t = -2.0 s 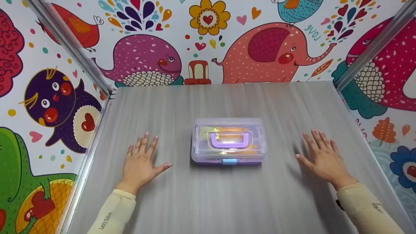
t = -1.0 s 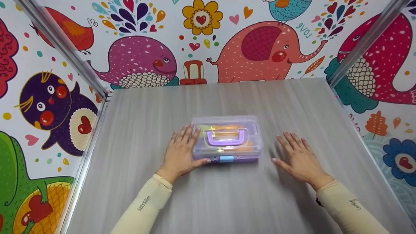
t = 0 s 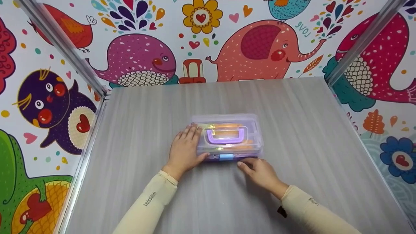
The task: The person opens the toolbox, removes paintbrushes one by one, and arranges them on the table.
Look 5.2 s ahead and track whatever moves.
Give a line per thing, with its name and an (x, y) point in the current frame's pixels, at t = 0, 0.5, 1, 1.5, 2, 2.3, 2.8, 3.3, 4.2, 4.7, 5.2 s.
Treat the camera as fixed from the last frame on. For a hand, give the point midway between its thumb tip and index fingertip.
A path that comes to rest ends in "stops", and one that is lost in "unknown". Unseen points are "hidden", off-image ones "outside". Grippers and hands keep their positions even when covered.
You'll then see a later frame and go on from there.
right hand: (239, 166) (231, 163) (229, 162) (229, 162) (228, 162) (228, 160) (229, 161) (229, 161) (230, 163) (230, 167) (239, 167)

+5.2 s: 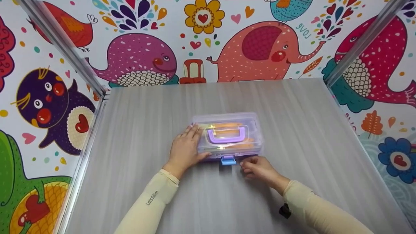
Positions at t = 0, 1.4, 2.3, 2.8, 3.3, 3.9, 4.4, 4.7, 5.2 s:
left hand: (206, 144) (205, 144) (203, 135) (202, 130) (202, 129) (192, 150) stops
right hand: (241, 167) (255, 143) (255, 137) (255, 136) (255, 137) (256, 136) (256, 134) (256, 130) (256, 120)

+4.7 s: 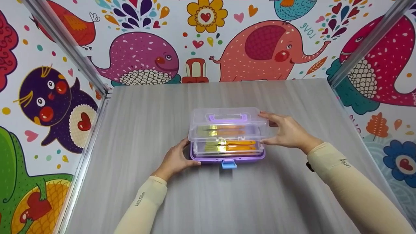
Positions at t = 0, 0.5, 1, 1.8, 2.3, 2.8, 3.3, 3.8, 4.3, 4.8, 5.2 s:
purple toolbox with clear lid: (228, 138) (228, 136) (227, 134) (227, 129) stops
right hand: (258, 131) (258, 120) (258, 104) (254, 86) (256, 81) (256, 88) (254, 97) (253, 99) (256, 96) (252, 86) (234, 89)

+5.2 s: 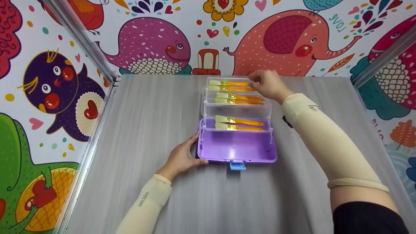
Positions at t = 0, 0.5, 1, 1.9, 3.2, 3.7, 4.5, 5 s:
orange-handled paintbrush: (231, 83) (231, 84) (232, 84) (233, 84) (257, 73) (294, 102) (287, 134) (285, 135)
right hand: (249, 85) (243, 87) (243, 87) (243, 88) (269, 84) (298, 115) (288, 145) (286, 146)

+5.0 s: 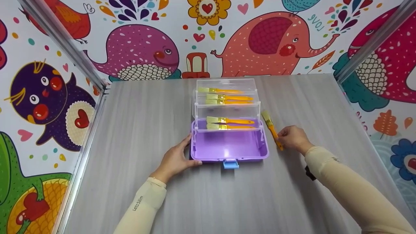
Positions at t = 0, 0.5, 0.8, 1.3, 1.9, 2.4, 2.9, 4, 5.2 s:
right hand: (277, 142) (278, 142) (279, 141) (283, 130) (262, 98) (237, 86) (231, 90) stops

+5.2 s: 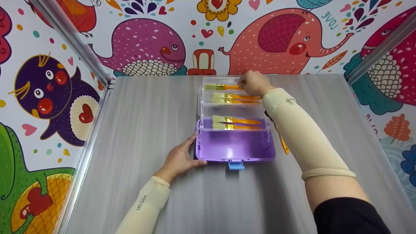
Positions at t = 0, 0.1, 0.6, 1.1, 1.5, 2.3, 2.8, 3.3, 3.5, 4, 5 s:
orange-handled paintbrush: (227, 87) (227, 86) (232, 82) (243, 81) (269, 78) (296, 128) (291, 130) stops
right hand: (239, 88) (240, 88) (244, 86) (257, 87) (282, 88) (302, 138) (296, 141) (294, 143) (294, 143) (296, 143) (273, 99)

